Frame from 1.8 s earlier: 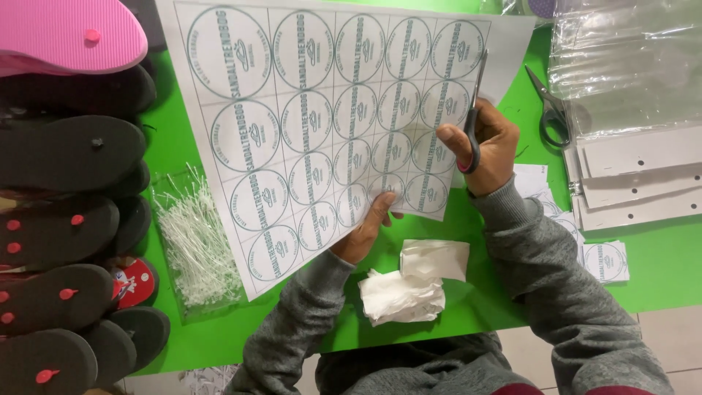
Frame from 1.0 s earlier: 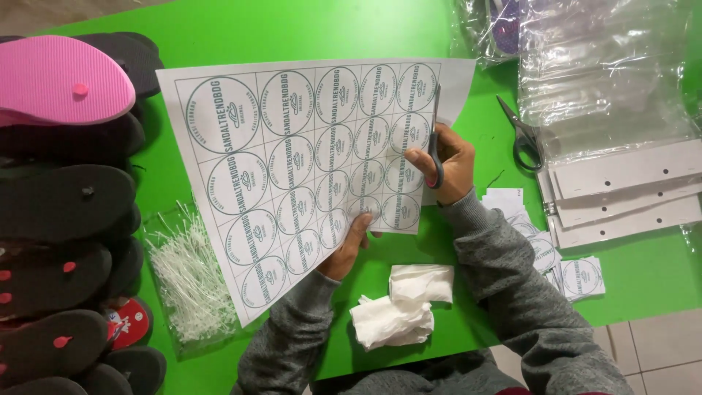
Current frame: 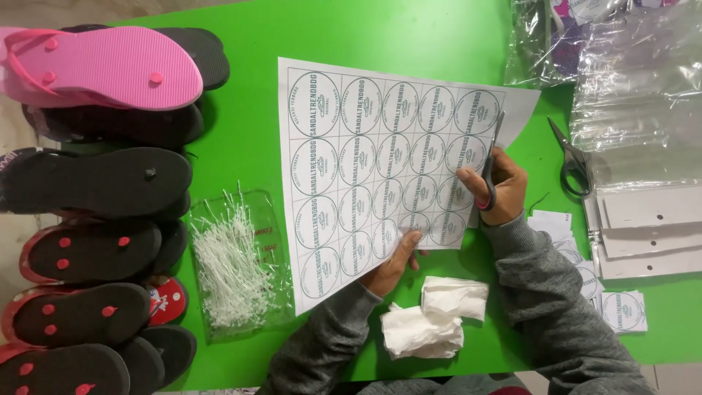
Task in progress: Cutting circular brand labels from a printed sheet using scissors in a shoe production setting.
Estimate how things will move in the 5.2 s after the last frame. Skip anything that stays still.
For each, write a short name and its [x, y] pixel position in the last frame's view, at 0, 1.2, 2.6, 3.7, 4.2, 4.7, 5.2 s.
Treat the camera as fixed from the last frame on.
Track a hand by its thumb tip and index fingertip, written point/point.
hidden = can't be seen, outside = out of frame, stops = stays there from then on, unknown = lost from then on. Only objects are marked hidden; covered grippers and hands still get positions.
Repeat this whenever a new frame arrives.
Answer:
printed label sheet: [384, 170] [386, 165] [382, 186] [385, 186] stops
black and red handled scissors: [490, 165] [475, 164] [462, 174] [464, 171] stops
left hand: [423, 233]/[427, 248] [558, 274]/[581, 269] [450, 119]/[437, 125] [451, 121]/[441, 130] [452, 121]/[442, 129] [457, 126]/[445, 135] [457, 126]/[445, 137]
right hand: [454, 169]/[469, 155] [445, 177]/[453, 162] [437, 191]/[440, 164] [436, 188]/[442, 162] stops

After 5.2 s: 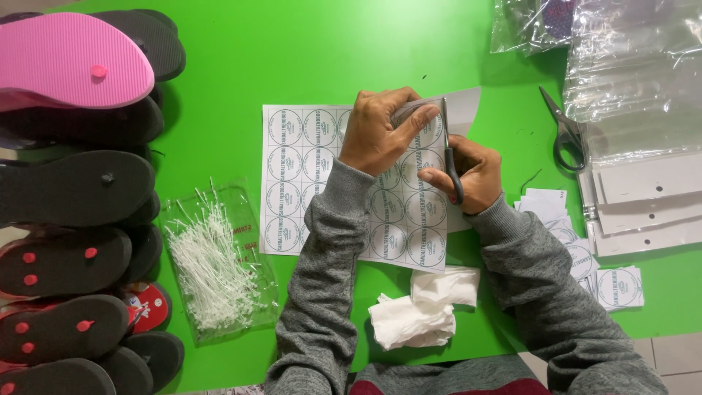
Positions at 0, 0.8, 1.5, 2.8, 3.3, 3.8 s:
printed label sheet: [362, 184] [364, 185] [364, 186] [369, 188] [405, 130] [392, 106]
black and red handled scissors: [450, 154] [452, 152] [453, 151] [478, 131] [538, 118] [508, 122]
left hand: [434, 109]/[422, 121] [440, 114]/[428, 123] [443, 120]/[431, 127] [396, 109]/[384, 105] [324, 95]/[283, 67] [286, 73]/[285, 69]
right hand: [419, 173]/[427, 145] [425, 170]/[434, 143] [424, 170]/[433, 141] [436, 141]/[456, 123] [501, 116]/[523, 109] [466, 127]/[489, 104]

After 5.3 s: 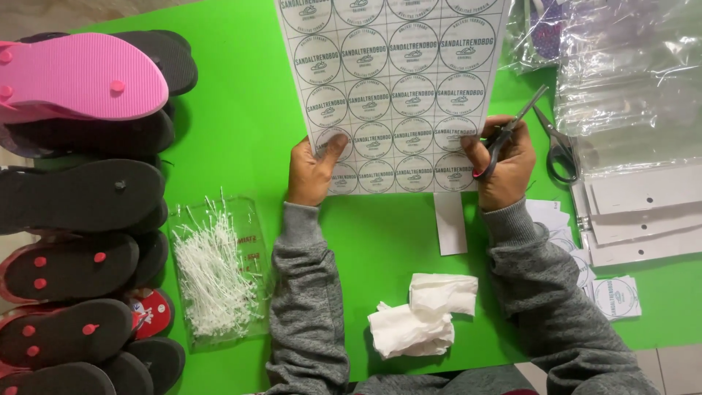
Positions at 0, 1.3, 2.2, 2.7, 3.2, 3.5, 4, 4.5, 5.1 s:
printed label sheet: [389, 86] [307, 76] [310, 78] [313, 87] stops
black and red handled scissors: [508, 132] [441, 177] stops
left hand: [344, 148]/[344, 158] [278, 124]/[282, 124] [277, 122]/[284, 124] [277, 122]/[283, 125] [278, 120]/[286, 125] [279, 128]/[286, 131] [276, 119]/[284, 124] [277, 126]/[285, 130] [276, 119]/[284, 124]
right hand: [465, 136]/[490, 122] [416, 199]/[420, 164] stops

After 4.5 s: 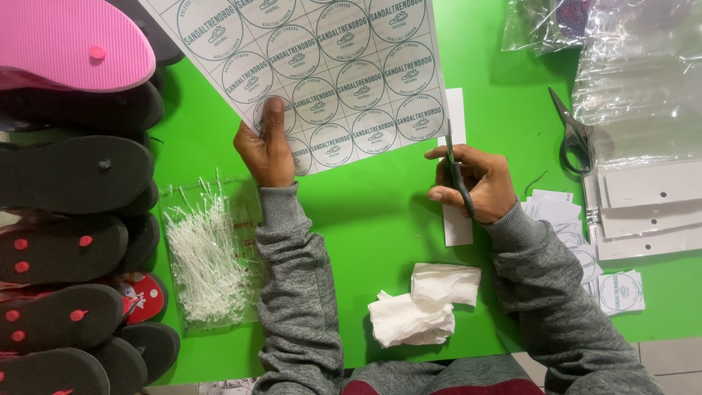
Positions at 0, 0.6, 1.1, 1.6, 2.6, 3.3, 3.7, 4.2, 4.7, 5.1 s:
printed label sheet: [317, 61] [318, 63] [317, 61] [321, 63] [329, 65] [331, 65] [338, 68] [343, 70] [340, 69] [349, 72]
left hand: [277, 106]/[285, 111] [276, 99]/[284, 104] [276, 104]/[284, 106] [280, 103]/[289, 111] [288, 105]/[296, 121] [292, 103]/[300, 119] [298, 104]/[301, 123] [299, 113]/[304, 130] [297, 111]/[303, 126] [304, 107]/[307, 125]
right hand: [427, 193]/[430, 156] [429, 193]/[431, 158] [429, 190]/[433, 158] [428, 188]/[432, 156] [429, 184]/[435, 155] [430, 181]/[438, 159] stops

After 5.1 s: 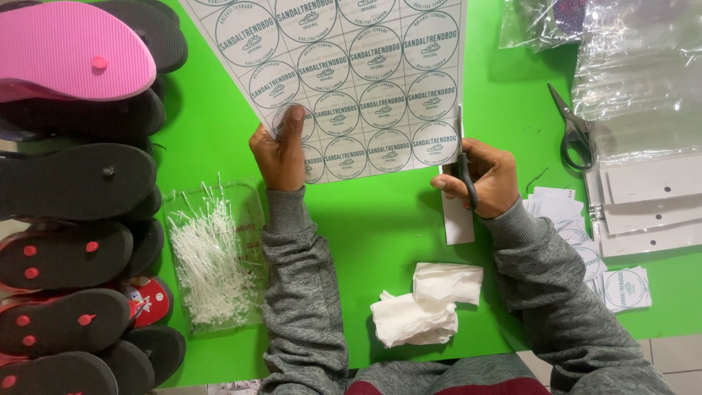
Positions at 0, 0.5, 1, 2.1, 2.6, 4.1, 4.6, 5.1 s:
printed label sheet: [344, 74] [344, 73] [350, 74] [364, 76] [366, 76] [366, 76] [374, 79] [374, 78]
left hand: [301, 110]/[305, 127] [302, 114]/[304, 134] [306, 116]/[307, 136] [313, 123]/[312, 143] [316, 120]/[313, 143] [323, 119]/[318, 136] [327, 121]/[322, 138] [326, 122]/[321, 141]

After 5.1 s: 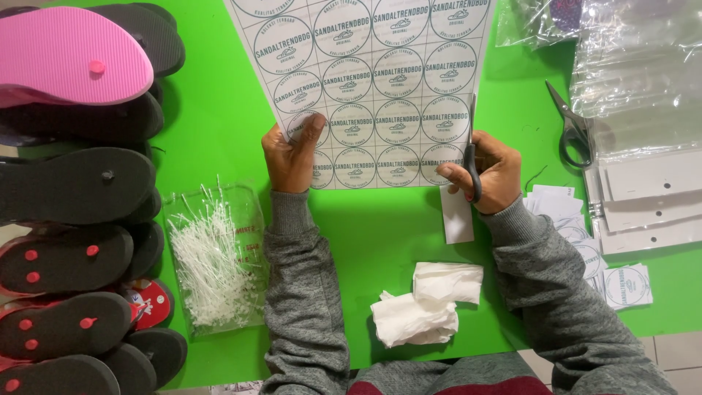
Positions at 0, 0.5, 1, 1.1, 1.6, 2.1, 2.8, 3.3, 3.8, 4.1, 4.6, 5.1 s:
printed label sheet: [371, 79] [371, 79] [370, 79] [371, 79] [378, 83] [378, 83] [377, 82] [365, 93] [351, 92] [349, 93] [357, 96] [359, 96]
left hand: [323, 123]/[319, 142] [322, 125]/[317, 143] [323, 123]/[319, 140] [325, 122]/[320, 140] [331, 124]/[325, 142] [329, 126]/[324, 141] [329, 124]/[324, 140] [313, 119]/[309, 124] [290, 114]/[300, 126] [289, 114]/[299, 131] [291, 114]/[301, 137] [295, 114]/[303, 138]

